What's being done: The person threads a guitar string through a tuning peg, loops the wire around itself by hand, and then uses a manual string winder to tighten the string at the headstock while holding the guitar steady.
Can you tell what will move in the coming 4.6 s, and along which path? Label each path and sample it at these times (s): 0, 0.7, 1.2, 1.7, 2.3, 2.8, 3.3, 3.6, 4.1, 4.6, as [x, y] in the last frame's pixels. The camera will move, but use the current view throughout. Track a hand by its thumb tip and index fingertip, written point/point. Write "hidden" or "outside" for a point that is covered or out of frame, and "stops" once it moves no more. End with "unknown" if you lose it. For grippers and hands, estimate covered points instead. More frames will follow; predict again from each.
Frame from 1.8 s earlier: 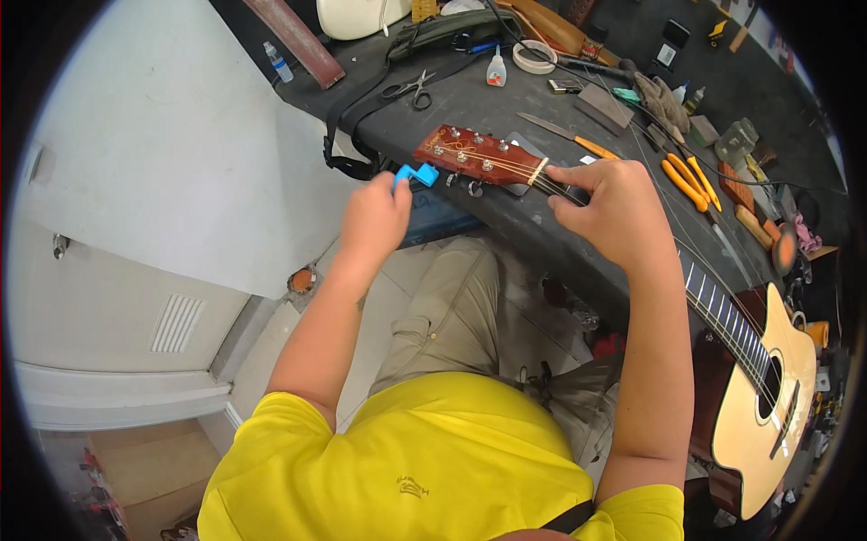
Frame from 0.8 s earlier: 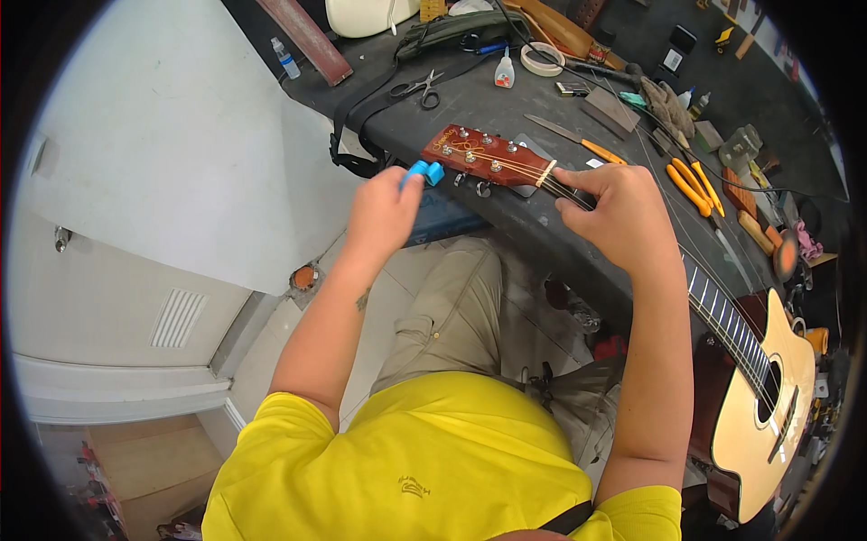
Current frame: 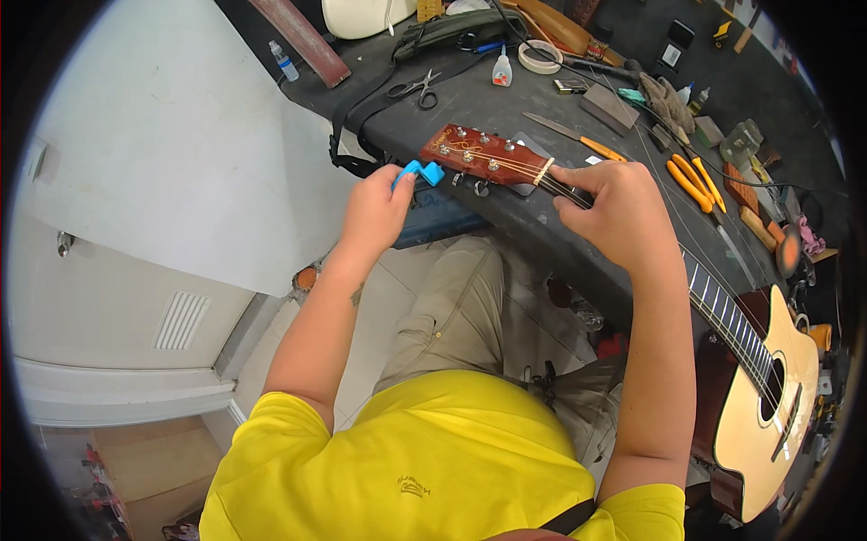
blue string winder: [420, 172] [438, 182] [432, 183] [429, 182] [439, 184] [433, 179] [425, 173] [427, 177] [428, 172] [440, 184]
left hand: [418, 183]/[409, 198] [428, 189]/[419, 202] [428, 196]/[422, 202] [425, 190]/[419, 196] [428, 191]/[422, 201] [428, 195]/[422, 202] [425, 185]/[420, 200] [426, 189]/[419, 202] [429, 184]/[423, 200] [439, 198]/[427, 211]
right hand: [564, 204]/[557, 167] [566, 204]/[558, 168] [564, 205]/[556, 167] [566, 208]/[555, 169] [568, 209]/[555, 168] [571, 209]/[554, 169] [570, 213]/[556, 171] [573, 213]/[557, 170] [577, 215]/[558, 172] [583, 217]/[564, 176]

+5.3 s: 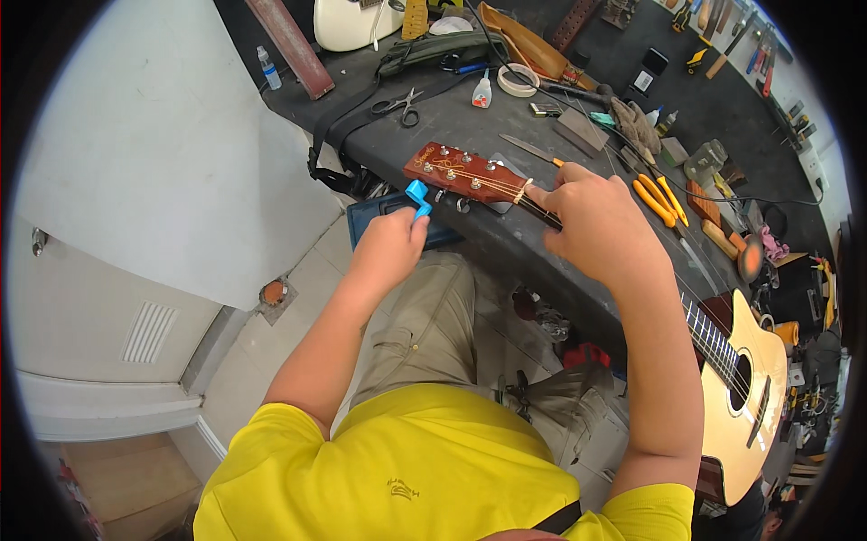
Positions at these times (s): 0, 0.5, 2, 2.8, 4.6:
blue string winder: [420, 200] [400, 191] [380, 186] [388, 187] [544, 299]
left hand: [417, 212]/[408, 223] [393, 202]/[393, 207] [378, 195]/[383, 196] [389, 198]/[391, 199] [555, 297]/[551, 286]
right hand: [559, 233]/[538, 196] [559, 232]/[537, 195] [521, 224]/[524, 189] [522, 222]/[530, 208] [576, 304]/[579, 296]

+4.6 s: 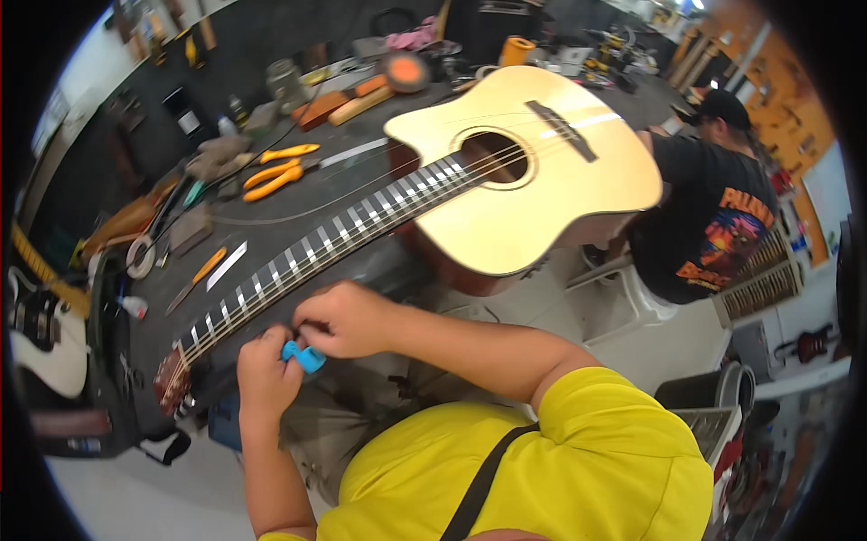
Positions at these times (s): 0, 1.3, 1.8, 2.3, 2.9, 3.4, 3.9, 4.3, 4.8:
blue string winder: [301, 354] [300, 334] [184, 311] [154, 322] stops
left hand: [300, 347]/[287, 347] [307, 342]/[298, 331] [174, 329]/[170, 325] [172, 333]/[161, 324] [231, 359]/[196, 336] [231, 354]/[194, 336] [201, 382]/[173, 373] [186, 407]/[185, 409] [179, 403]/[189, 404]
right hand: [311, 332]/[305, 325] [315, 341]/[305, 330] [320, 331]/[323, 330] [323, 328]/[322, 326] [272, 340]/[246, 301] [281, 330]/[250, 297] stops

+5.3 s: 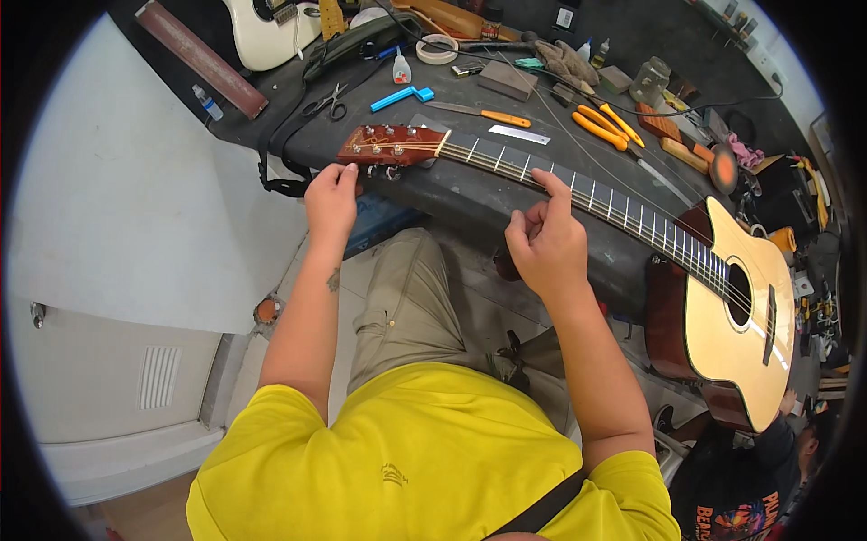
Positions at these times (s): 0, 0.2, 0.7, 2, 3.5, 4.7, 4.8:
loose guitar string: [596, 162] [596, 162] [596, 162] [596, 162] [613, 106] [550, 54] [542, 54]
left hand: [353, 166]/[355, 176] [342, 163]/[352, 174] [477, 206]/[487, 150] [475, 217]/[496, 152] [498, 239]/[522, 170] stops
right hand: [514, 219]/[535, 175] [512, 217]/[537, 169] [521, 251]/[542, 194] [748, 336]/[766, 326] [621, 120]/[624, 115] [552, 50]/[557, 49] [547, 51]/[554, 51]

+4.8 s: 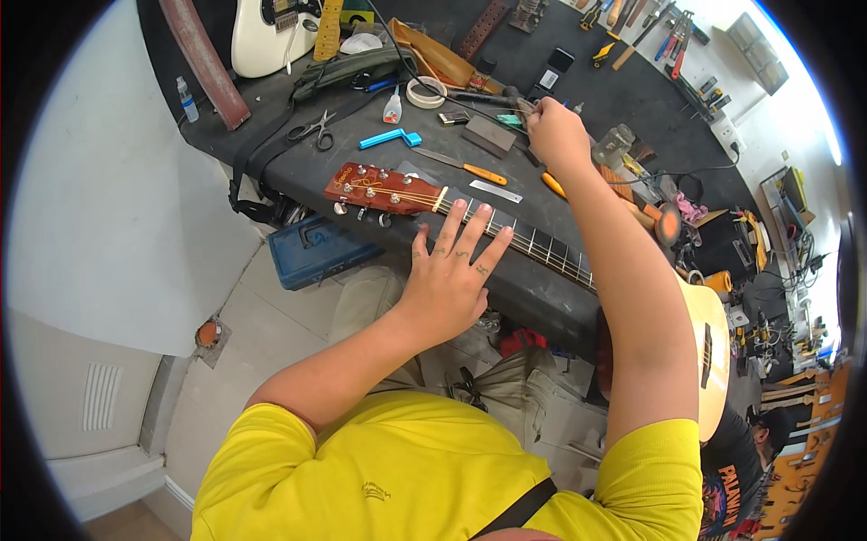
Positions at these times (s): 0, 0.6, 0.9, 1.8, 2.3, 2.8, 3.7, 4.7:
loose guitar string: [528, 115] [451, 120] [394, 157] [384, 141] [384, 141] [378, 148] [372, 151] [373, 158]
left hand: [478, 289]/[509, 232] [462, 260]/[469, 216] [309, 150]/[314, 148] [353, 142]/[357, 139] [350, 144]/[359, 140] [354, 154]/[357, 149] [340, 155]/[351, 147] [351, 157]/[353, 154]
right hand: [535, 115]/[540, 115] [459, 119]/[462, 115] [413, 156]/[409, 152] [399, 142]/[398, 136] [398, 143]/[395, 135] [397, 152]/[388, 142] [389, 153]/[386, 148] [392, 168]/[387, 158]

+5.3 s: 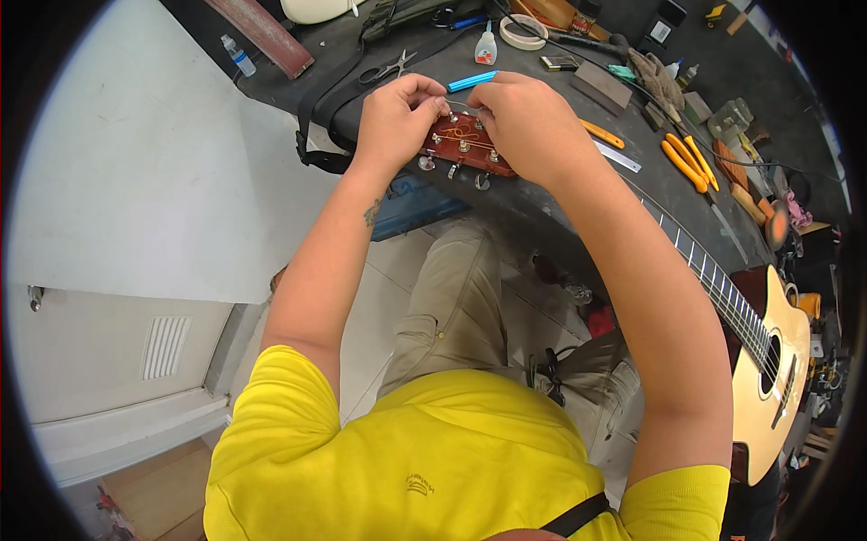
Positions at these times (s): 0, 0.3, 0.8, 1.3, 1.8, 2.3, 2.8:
right hand: [491, 120]/[481, 103] [492, 119]/[482, 103] [492, 119]/[483, 105] [492, 114]/[483, 105] [506, 110]/[494, 98] [497, 111]/[486, 101] [497, 113]/[487, 102]

